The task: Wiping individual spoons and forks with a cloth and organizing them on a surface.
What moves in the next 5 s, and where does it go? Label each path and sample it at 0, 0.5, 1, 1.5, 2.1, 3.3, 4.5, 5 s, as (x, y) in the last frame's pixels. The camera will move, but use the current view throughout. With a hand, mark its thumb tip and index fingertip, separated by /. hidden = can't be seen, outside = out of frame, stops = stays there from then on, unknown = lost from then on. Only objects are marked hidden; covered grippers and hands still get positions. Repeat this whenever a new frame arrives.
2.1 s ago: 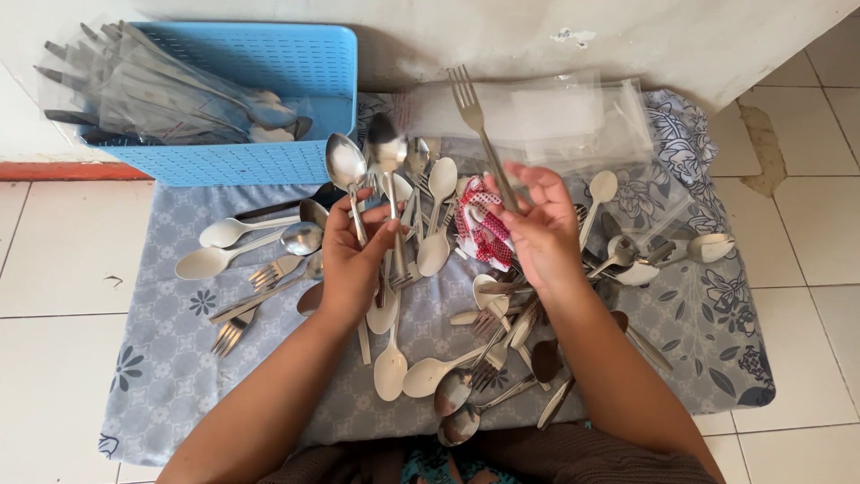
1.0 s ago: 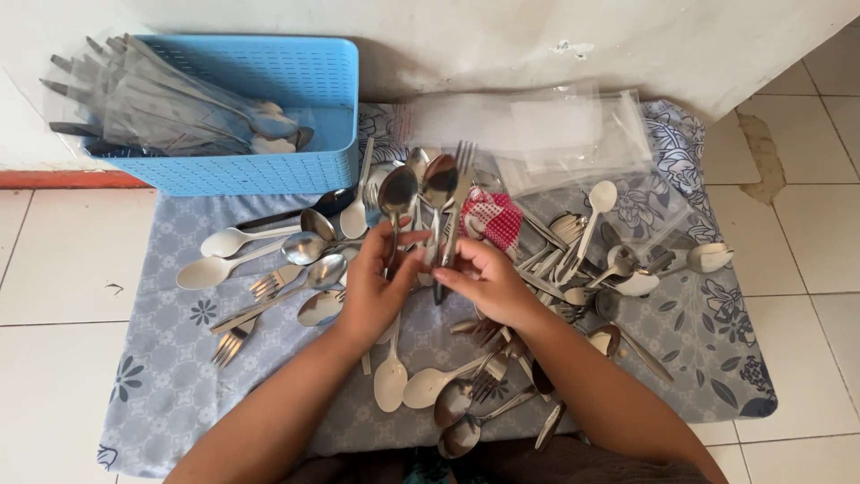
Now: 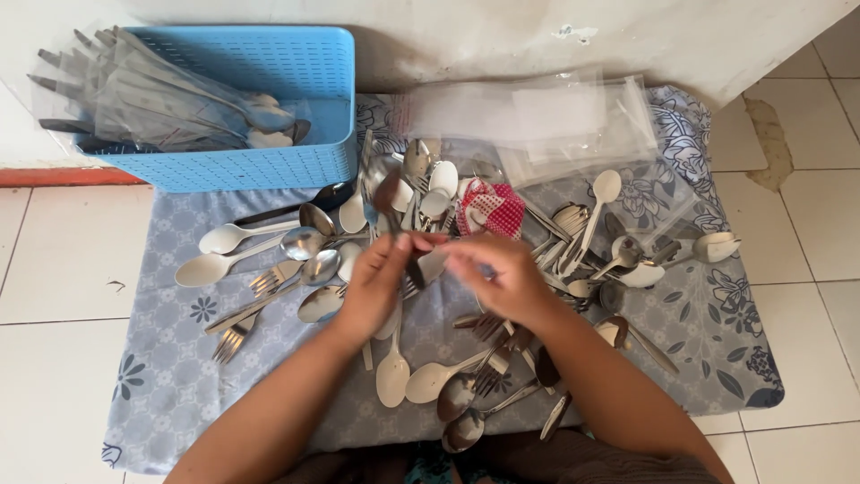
red and white checked cloth: (490, 210) (483, 197) (470, 199) (496, 185) (538, 161) (471, 220) (533, 195) (544, 188)
metal fork: (400, 231) (404, 224) (446, 256) (454, 256) (466, 249) (478, 221) (470, 261) (466, 217)
shiny metal spoon: (395, 219) (393, 207) (441, 255) (447, 253) (458, 238) (459, 246) (466, 248) (442, 233)
left hand: (409, 233)/(436, 245) (399, 238)/(431, 246) (438, 274)/(451, 294) (440, 279)/(448, 299) (442, 278)/(454, 298) (444, 285)/(467, 268) (450, 278)/(473, 285) (430, 262)/(456, 266)
right hand: (451, 260)/(442, 249) (482, 219)/(481, 187) (474, 229)/(451, 207) (486, 218)/(461, 197) (526, 198)/(527, 159) (490, 228)/(493, 207) (528, 205)/(536, 195) (597, 182)/(552, 166)

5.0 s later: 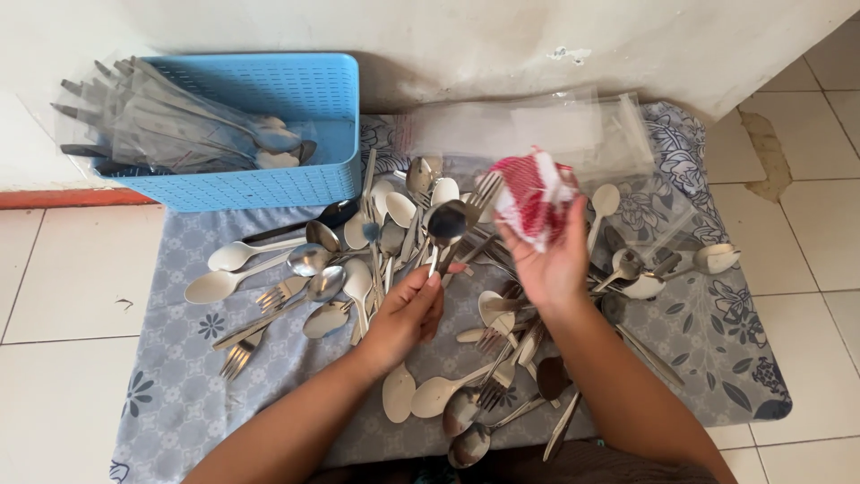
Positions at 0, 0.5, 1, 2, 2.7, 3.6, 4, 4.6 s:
red and white checked cloth: (535, 196) (499, 218) (592, 182) (485, 248) (527, 217) (527, 226) (490, 233) (464, 254)
metal fork: (465, 226) (480, 259) (449, 262) (455, 282) (472, 268) (460, 262) (468, 271) (456, 285)
shiny metal spoon: (442, 242) (468, 265) (446, 244) (452, 277) (469, 260) (456, 232) (464, 258) (470, 228)
left hand: (432, 271)/(457, 274) (459, 292)/(460, 317) (439, 286)/(462, 285) (455, 295)/(459, 310) (448, 294)/(467, 282) (438, 282)/(460, 280) (449, 291)/(463, 294) (449, 293)/(457, 293)
right hand: (592, 189)/(548, 175) (505, 235)/(514, 210) (585, 194)/(636, 181) (467, 280)/(481, 226) (494, 239)/(523, 202) (499, 234)/(530, 203) (490, 237)/(490, 214) (473, 261)/(461, 241)

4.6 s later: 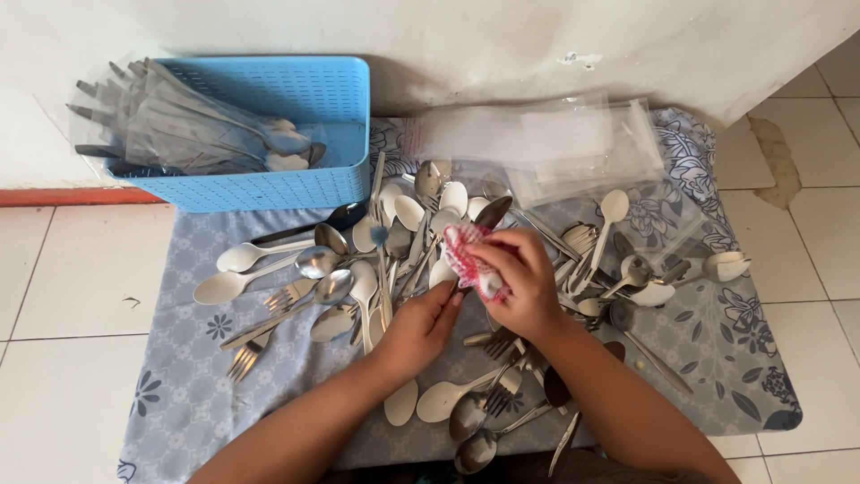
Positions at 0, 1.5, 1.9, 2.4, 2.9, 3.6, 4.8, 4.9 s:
red and white checked cloth: (472, 259) (527, 236) (500, 253) (552, 219) (512, 234) (493, 252) (486, 253) (484, 255)
metal fork: (464, 290) (486, 275) (476, 286) (492, 275) (479, 277) (473, 287) stops
shiny metal spoon: (478, 234) (478, 259) (472, 267) (484, 257) (471, 265) (469, 274) (463, 279) (461, 281)
left hand: (456, 299)/(464, 299) (464, 305)/(467, 308) (463, 304)/(464, 309) (467, 308)/(464, 317) (463, 304)/(459, 318) stops
right hand: (480, 267)/(469, 247) (514, 237)/(532, 219) (490, 256)/(498, 233) (540, 228)/(564, 205) (491, 245)/(516, 215) (483, 250)/(496, 228) (486, 252)/(485, 233) (483, 257)/(480, 235)

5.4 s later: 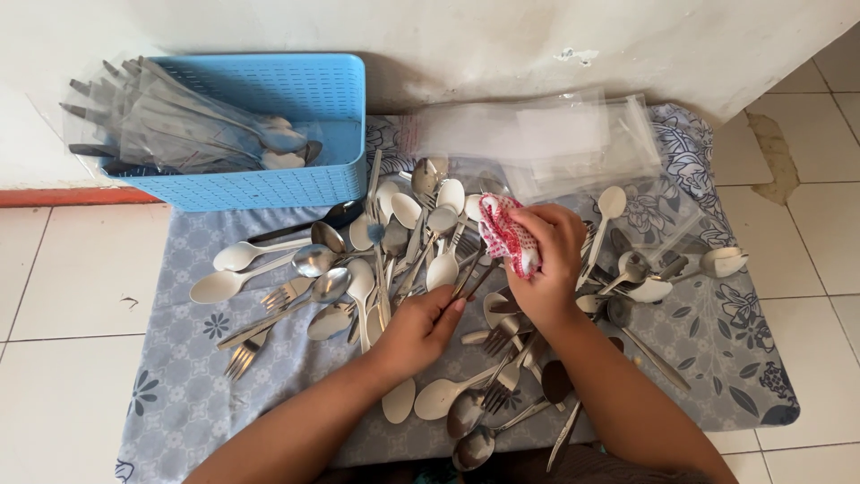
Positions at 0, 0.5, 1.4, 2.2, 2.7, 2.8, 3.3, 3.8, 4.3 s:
red and white checked cloth: (508, 235) (483, 251) (494, 241) (494, 239) (508, 223) (505, 225) (510, 225) (468, 235) (540, 212)
metal fork: (480, 277) (469, 288) (471, 278) (467, 278) (473, 267) (471, 270) (471, 269) (468, 252) (486, 263)
shiny metal spoon: (470, 268) (460, 278) (467, 265) (464, 244) (463, 255) (461, 257) (464, 254) (475, 235) (482, 253)
left hand: (463, 302)/(457, 322) (461, 303)/(455, 321) (458, 303)/(459, 319) (452, 297)/(458, 310) (453, 298)/(460, 305) (453, 299)/(461, 304) (453, 302)/(460, 294) (447, 288)/(463, 303) (463, 295)/(459, 329)
right hand: (505, 230)/(506, 214) (480, 252)/(481, 232) (491, 241)/(495, 221) (497, 241)/(495, 219) (509, 229)/(505, 203) (508, 232)/(504, 207) (513, 234)/(499, 216) (499, 224)/(479, 224) (524, 210)/(539, 207)

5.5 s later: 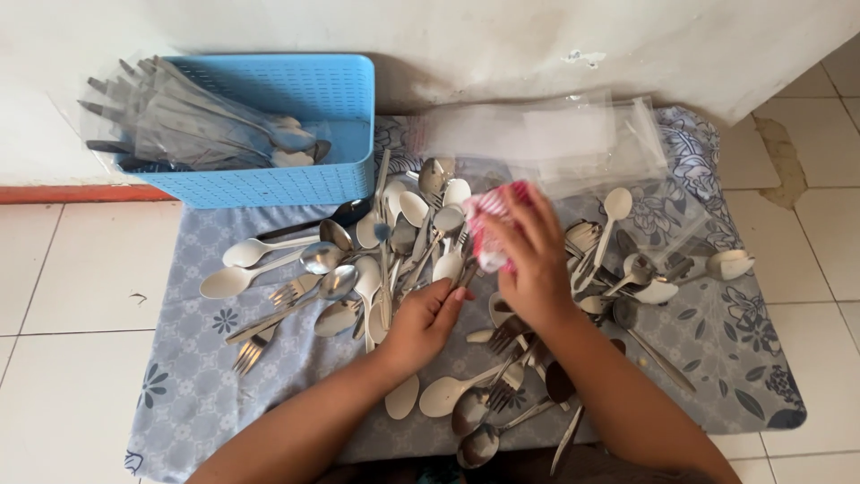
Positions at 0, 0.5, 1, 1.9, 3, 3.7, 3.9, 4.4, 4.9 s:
red and white checked cloth: (500, 222) (495, 227) (543, 203) (509, 208) (530, 208) (469, 253) (468, 261) (558, 207) (526, 219)
metal fork: (469, 274) (466, 276) (477, 255) (499, 250) (492, 270) (473, 235) (476, 237) (460, 240) (469, 255)
shiny metal spoon: (464, 268) (461, 272) (478, 229) (492, 238) (490, 253) (455, 225) (460, 227) (460, 225) (463, 237)
left hand: (459, 292)/(463, 314) (459, 296)/(461, 316) (450, 287)/(468, 299) (449, 283)/(464, 305) (471, 299)/(477, 323) (457, 296)/(454, 302) (465, 298)/(453, 304) (449, 282)/(455, 290) (457, 286)/(449, 311)
right hand: (507, 244)/(484, 217) (499, 245)/(473, 223) (572, 197)/(532, 189) (560, 196)/(504, 195) (523, 235)/(538, 213) (464, 271)/(463, 244) (473, 279)/(461, 245) (550, 225)/(557, 202) (507, 225)/(527, 208)

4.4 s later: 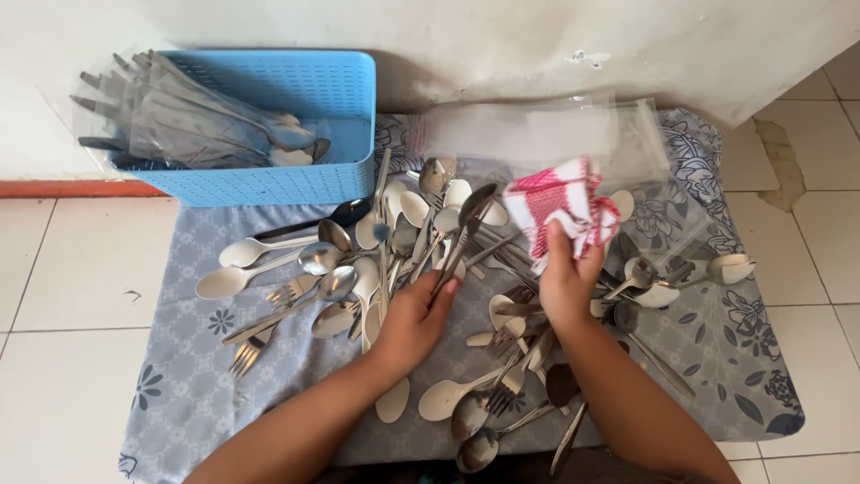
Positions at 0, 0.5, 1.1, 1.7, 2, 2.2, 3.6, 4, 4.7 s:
red and white checked cloth: (562, 210) (530, 222) (542, 223) (525, 234) (491, 263) (485, 273) (498, 252) (529, 219) (547, 205)
metal fork: (464, 242) (472, 258) (479, 260) (478, 263) (456, 236) (460, 227) (484, 239) (484, 253) (490, 265)
shiny metal spoon: (464, 227) (467, 239) (476, 242) (471, 236) (444, 218) (446, 219) (469, 228) (481, 234) (490, 246)
left hand: (452, 285)/(458, 292) (460, 289)/(452, 313) (467, 298)/(457, 315) (467, 298)/(457, 321) (448, 286)/(455, 288) (447, 287)/(451, 294) (449, 287)/(464, 298) (455, 291)/(470, 303) (464, 297)/(474, 317)
right hand: (553, 228)/(560, 205) (510, 228)/(530, 211) (526, 225)/(544, 214) (508, 231)/(523, 219) (468, 268)/(478, 249) (464, 278)/(472, 256) (504, 250)/(503, 227) (523, 229)/(527, 201) (535, 224)/(543, 198)

